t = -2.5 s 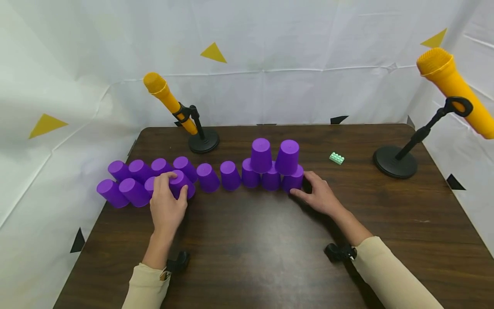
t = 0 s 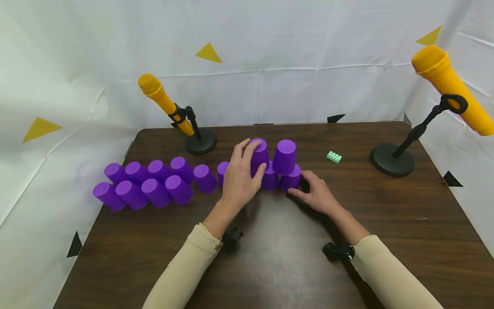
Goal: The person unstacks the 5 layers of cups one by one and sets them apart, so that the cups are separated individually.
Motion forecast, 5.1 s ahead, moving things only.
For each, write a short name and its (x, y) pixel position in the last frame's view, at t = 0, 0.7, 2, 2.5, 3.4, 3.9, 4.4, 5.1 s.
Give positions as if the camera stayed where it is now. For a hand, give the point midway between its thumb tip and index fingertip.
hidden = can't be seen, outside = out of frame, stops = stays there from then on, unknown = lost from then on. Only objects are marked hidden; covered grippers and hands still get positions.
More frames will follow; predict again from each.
purple plastic cup: (260, 155) (220, 174) (105, 218) (103, 217) (98, 219) stops
purple plastic cup: (285, 157) (285, 157) (285, 157) (285, 157) (285, 157) (284, 158) (199, 180) (125, 215)
left hand: (264, 153) (221, 171) (105, 213) (106, 203) (285, 160) (285, 158) (202, 180) (130, 209)

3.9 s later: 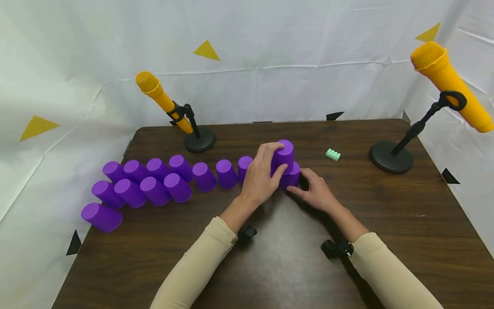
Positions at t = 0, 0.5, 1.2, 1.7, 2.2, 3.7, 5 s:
purple plastic cup: (283, 156) (198, 178) (124, 214) (125, 213) (124, 213) stops
purple plastic cup: (204, 177) (204, 177) (204, 177) (204, 177) (204, 177) (187, 196) (145, 212)
left hand: (284, 155) (201, 179) (129, 207) (129, 209) (124, 202) (191, 190) (159, 196)

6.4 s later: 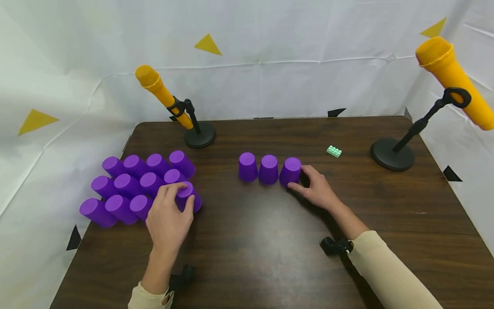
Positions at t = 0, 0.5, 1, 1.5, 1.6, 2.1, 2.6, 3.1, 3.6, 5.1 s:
purple plastic cup: (188, 197) (171, 208) (170, 208) stops
purple plastic cup: (248, 167) (248, 167) (248, 167) (248, 167) (248, 167) (248, 167) (232, 170) (207, 166) (206, 161) (206, 161)
purple plastic cup: (269, 169) (269, 169) (269, 169) (269, 169) (269, 169) (269, 169) (269, 169) (269, 169) (269, 169) (204, 184)
left hand: (196, 189) (176, 201) (172, 201) (221, 186) (235, 183) (254, 159) (237, 161) (212, 156) (228, 154) (210, 176)

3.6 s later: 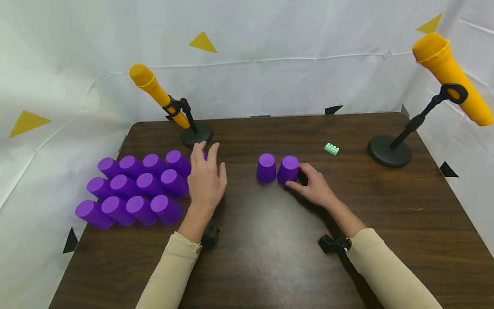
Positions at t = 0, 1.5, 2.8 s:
purple plastic cup: (266, 168) (202, 184) (198, 183)
purple plastic cup: (289, 170) (289, 170) (209, 207)
left hand: (225, 153) (207, 176) (200, 175)
right hand: (290, 174) (289, 174) (216, 204)

